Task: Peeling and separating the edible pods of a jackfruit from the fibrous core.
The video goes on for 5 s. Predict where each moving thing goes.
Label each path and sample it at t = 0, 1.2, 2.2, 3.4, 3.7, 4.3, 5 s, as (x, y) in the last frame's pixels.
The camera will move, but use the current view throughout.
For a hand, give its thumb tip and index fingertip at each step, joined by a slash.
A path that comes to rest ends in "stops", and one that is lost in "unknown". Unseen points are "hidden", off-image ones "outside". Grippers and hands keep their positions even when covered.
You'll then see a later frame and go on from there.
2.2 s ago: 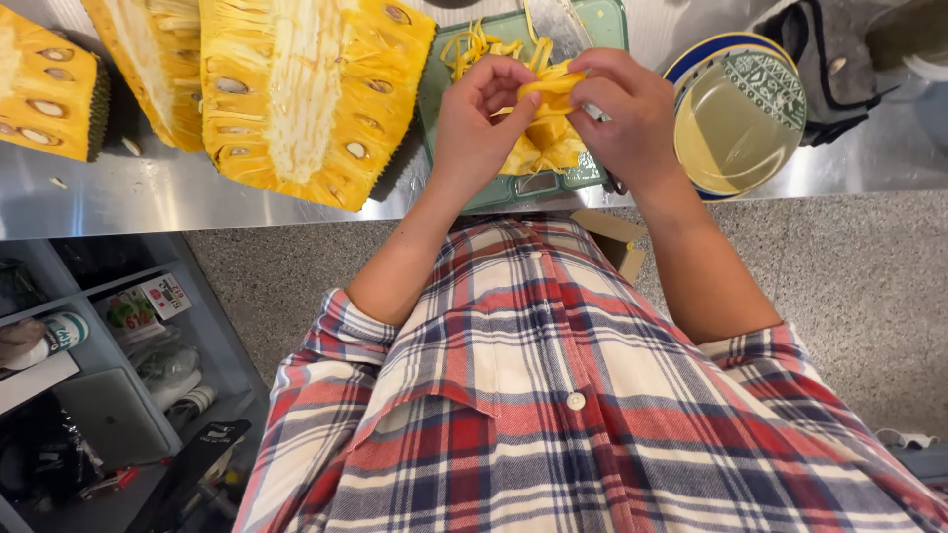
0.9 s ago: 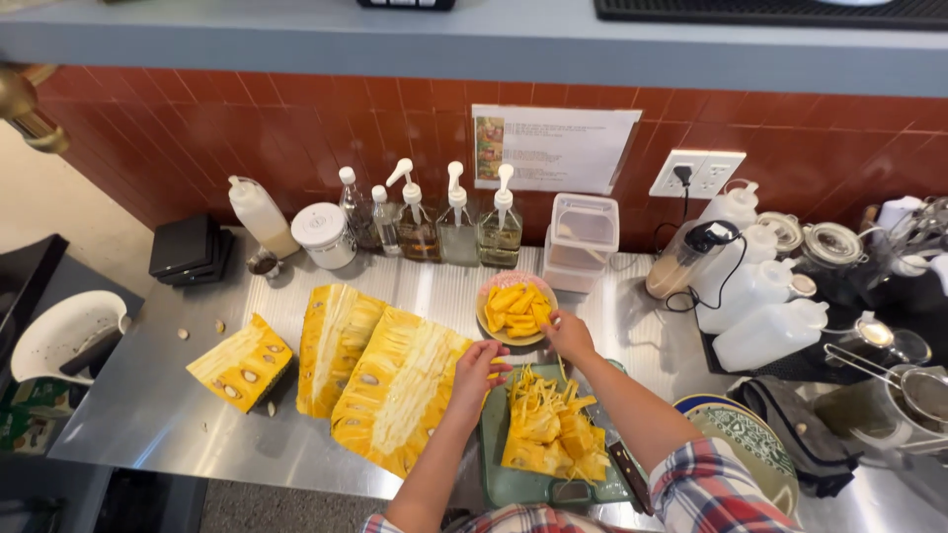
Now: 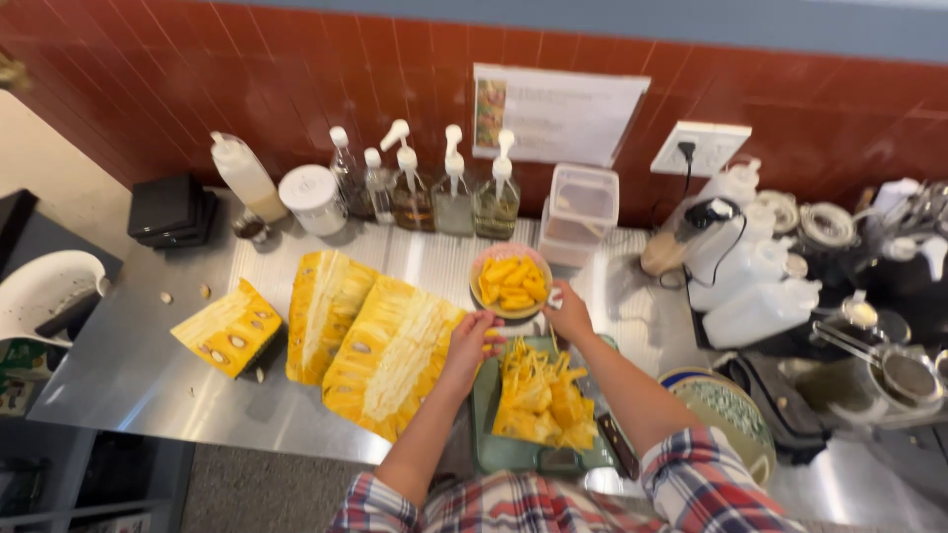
fibrous jackfruit chunk: (544, 403) (532, 433) (529, 442) (526, 448) stops
left hand: (486, 315)/(493, 318) (521, 451)/(509, 420) (499, 495)/(499, 466) (508, 487)/(496, 459) (488, 442)/(480, 431) (501, 437)/(497, 434) (497, 437)/(503, 432)
right hand: (540, 307)/(553, 284) (536, 432)/(518, 418) (512, 429)/(503, 415) (507, 441)/(499, 420) (514, 443)/(511, 429) (513, 443)/(516, 409) (515, 439)/(514, 419)

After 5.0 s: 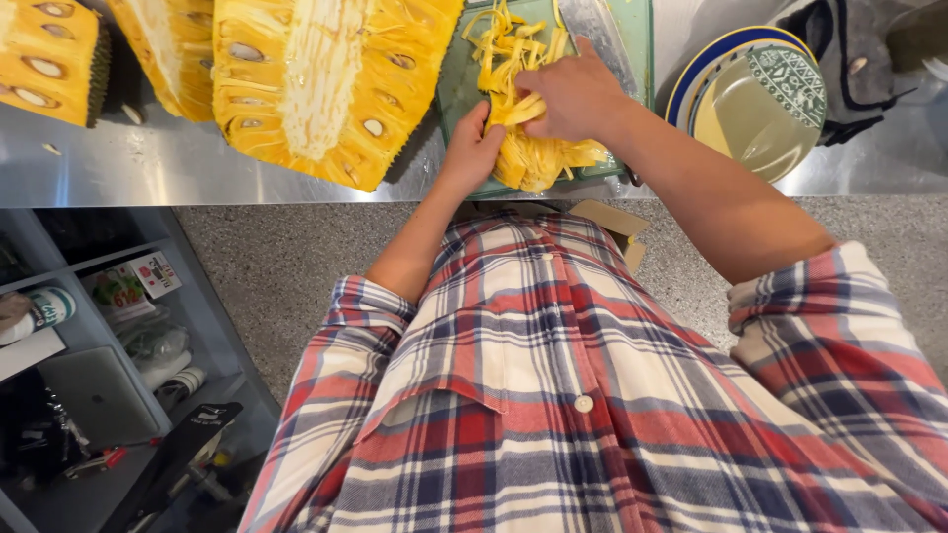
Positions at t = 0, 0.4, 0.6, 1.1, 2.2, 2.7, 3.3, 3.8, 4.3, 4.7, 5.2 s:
fibrous jackfruit chunk: (539, 147) (539, 147) (540, 147) (539, 138) (534, 132) (534, 133) (549, 121) (594, 153) stops
plump yellow jackfruit pod: hidden hidden hidden hidden hidden hidden (640, 44) (576, 67) (589, 79) (588, 86) (583, 97)
left hand: (502, 126)/(509, 118) (503, 122)/(515, 107) (500, 123)/(512, 114) (489, 121)/(502, 116) (481, 120)/(494, 118) (475, 117)/(487, 119) (492, 95)/(461, 57) (566, 81)/(560, 43) (574, 102)/(575, 58) (572, 98)/(571, 59) (561, 102)/(571, 50)
right hand: (528, 129)/(525, 100) (538, 123)/(533, 93) (546, 120)/(537, 93) (558, 102)/(545, 100) (561, 101)/(559, 78) (568, 128)/(561, 103) (664, 3)/outside (573, 92)/(582, 32) (580, 109)/(600, 37) (581, 115)/(591, 46) (575, 128)/(583, 67)

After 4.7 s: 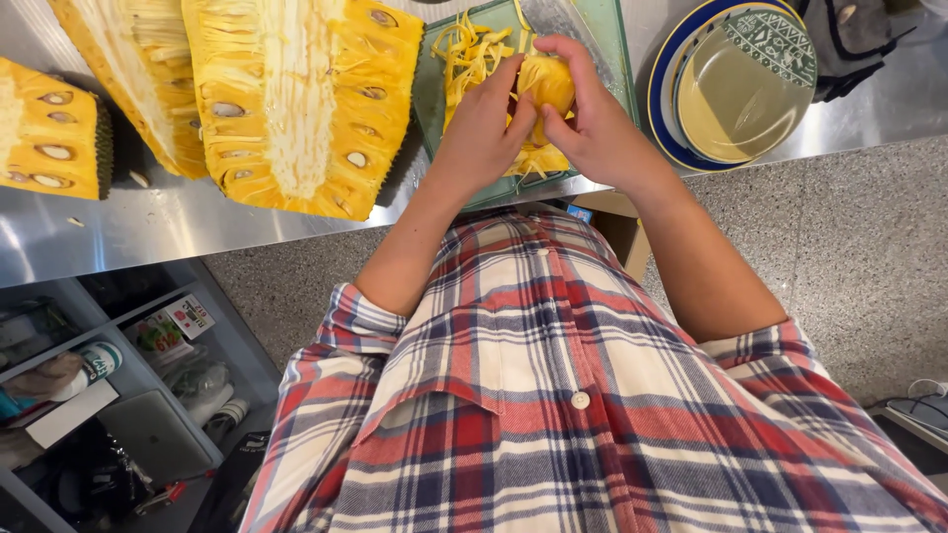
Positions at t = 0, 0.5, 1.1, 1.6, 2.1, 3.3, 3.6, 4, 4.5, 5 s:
plump yellow jackfruit pod: (545, 83) (542, 94) (531, 80) (543, 71) (540, 99) (516, 112) (515, 111) (509, 116) (496, 129) (497, 115)
slim yellow jackfruit pod: hidden hidden hidden hidden hidden (576, 90) (554, 113) (557, 118) (547, 136) (564, 121)
left hand: (531, 97)/(526, 59) (521, 102)/(523, 50) (507, 89)/(508, 38) (526, 89)/(523, 36) (532, 116)/(533, 64) (506, 101)/(517, 102) (515, 125)/(510, 101) (501, 121)/(508, 113) (501, 140)/(499, 138) (512, 118)/(498, 120)
right hand: (542, 112)/(539, 44) (541, 125)/(537, 65) (539, 100)/(534, 70) (536, 103)/(546, 38) (532, 118)/(544, 66) (544, 99)/(556, 94) (529, 123)/(532, 96) (536, 134)/(533, 126) (527, 137)/(515, 116) (529, 127)/(523, 109)

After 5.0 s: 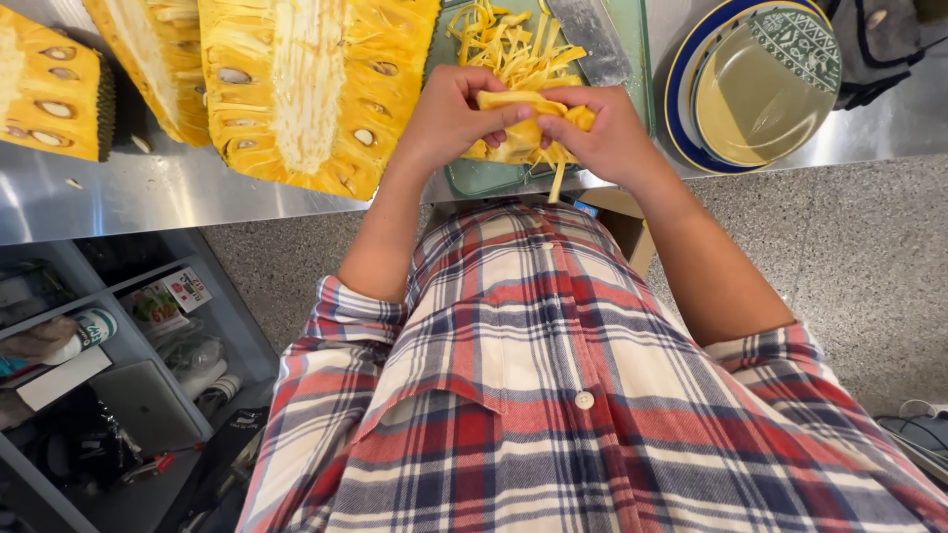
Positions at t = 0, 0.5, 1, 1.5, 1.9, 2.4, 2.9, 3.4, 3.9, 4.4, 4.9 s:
plump yellow jackfruit pod: (511, 108) (513, 126) (510, 113) (535, 73) (522, 76) (531, 104) (547, 118) (590, 130) (595, 154) (617, 135) (636, 189)
slim yellow jackfruit pod: (579, 117) (573, 127) (577, 116) (584, 110) (586, 103) (594, 117) (626, 121) (645, 148) (680, 198) (712, 207) (675, 231)
bunch of stringy jackfruit fibers: (557, 154) (568, 162) (565, 155) (553, 151) (557, 136) (567, 141) (596, 129) (620, 131) (650, 174) (692, 187) (667, 204)
left hand: (526, 112)/(511, 112) (514, 128)/(514, 114) (515, 106)/(519, 85) (535, 77)/(537, 43) (511, 71)/(520, 33) (520, 105)/(539, 86) (551, 139)/(560, 117) (588, 156)/(600, 121) (593, 164)/(601, 152) (616, 147)/(623, 129) (660, 209)/(644, 201)
right hand: (542, 122)/(537, 103) (538, 139)/(526, 137) (539, 133)/(537, 134) (551, 100)/(546, 96) (551, 105)/(550, 106) (554, 131)/(557, 127) (586, 128)/(584, 126) (606, 147)/(606, 139) (646, 189)/(648, 184) (684, 200)/(686, 198) (678, 208)/(665, 206)

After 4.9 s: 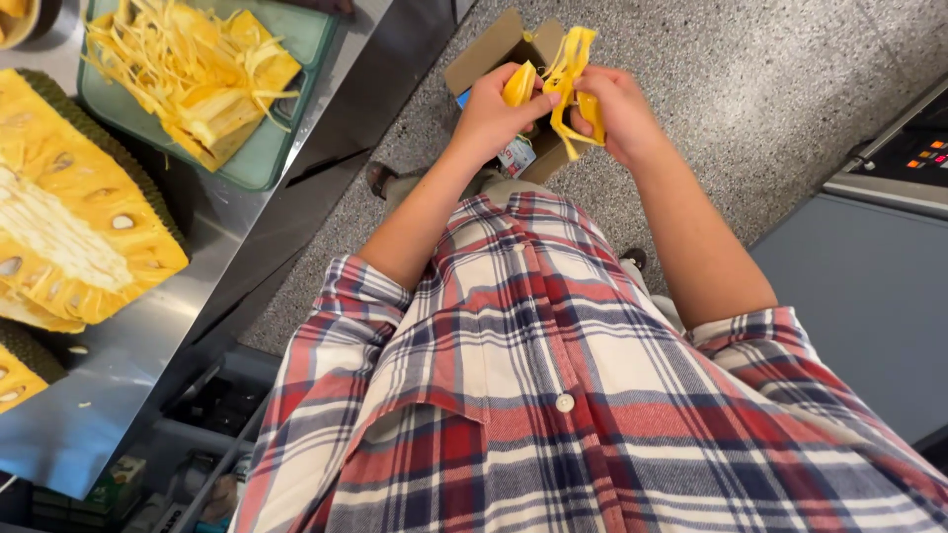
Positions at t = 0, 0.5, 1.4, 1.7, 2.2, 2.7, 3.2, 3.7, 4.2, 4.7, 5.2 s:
plump yellow jackfruit pod: (518, 84) (520, 86) (524, 57) (515, 37) (522, 39) (524, 43) (516, 63) (483, 84) (493, 54) (510, 47) (436, 46)
slim yellow jackfruit pod: (590, 111) (608, 106) (607, 88) (567, 87) (582, 72) (594, 69) (573, 76) (628, 57) (601, 69) (580, 76) (503, 69)
bunch of stringy jackfruit fibers: (566, 81) (566, 114) hidden hidden hidden hidden hidden hidden hidden hidden hidden
thin jackfruit fiber strip: hidden hidden hidden hidden (544, 42) (556, 53) (535, 67) (580, 43) hidden hidden hidden
left hand: (555, 97)/(540, 90) (545, 95)/(532, 91) (508, 35)/(529, 33) (504, 16)/(522, 8) (509, 19)/(531, 5) (531, 48)/(524, 0) (521, 85)/(525, 14) (479, 98)/(505, 67) (501, 82)/(502, 14) (506, 76)/(516, 12) (430, 59)/(418, 32)
right hand: (581, 81)/(565, 85) (606, 71)/(585, 58) (566, 84)/(574, 59) (529, 81)/(535, 42) (547, 66)/(544, 45) (554, 60)/(554, 50) (539, 81)/(536, 71) (589, 61)/(590, 51) (562, 64)/(562, 42) (523, 74)/(535, 33) (442, 78)/(446, 29)

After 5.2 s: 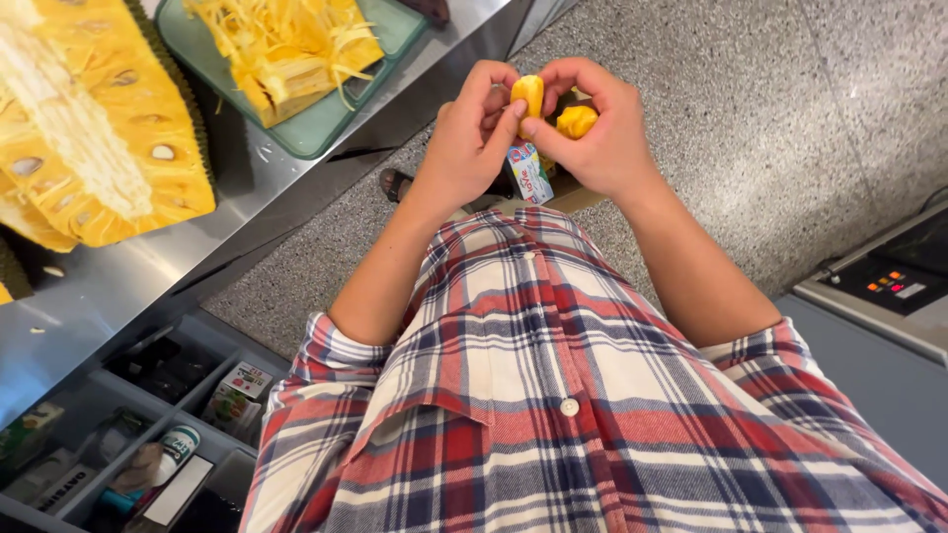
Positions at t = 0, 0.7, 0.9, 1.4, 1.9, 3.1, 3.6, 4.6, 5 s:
plump yellow jackfruit pod: (527, 98) (426, 53) (395, 52) (385, 62) (472, 74) (549, 122) (534, 98) outside outside
slim yellow jackfruit pod: (576, 121) (464, 76) (437, 66) (433, 68) (517, 79) (610, 119) (616, 123) outside outside
left hand: (520, 107)/(516, 85) (435, 71)/(442, 38) (394, 72)/(401, 30) (404, 67)/(417, 43) (479, 96)/(497, 62) (540, 127)/(551, 131) (534, 106)/(545, 94) outside outside
right hand: (526, 121)/(540, 86) (431, 68)/(429, 39) (407, 62)/(404, 36) (400, 70)/(393, 44) (483, 82)/(483, 62) (578, 111)/(582, 107) (590, 123)/(595, 101) outside outside

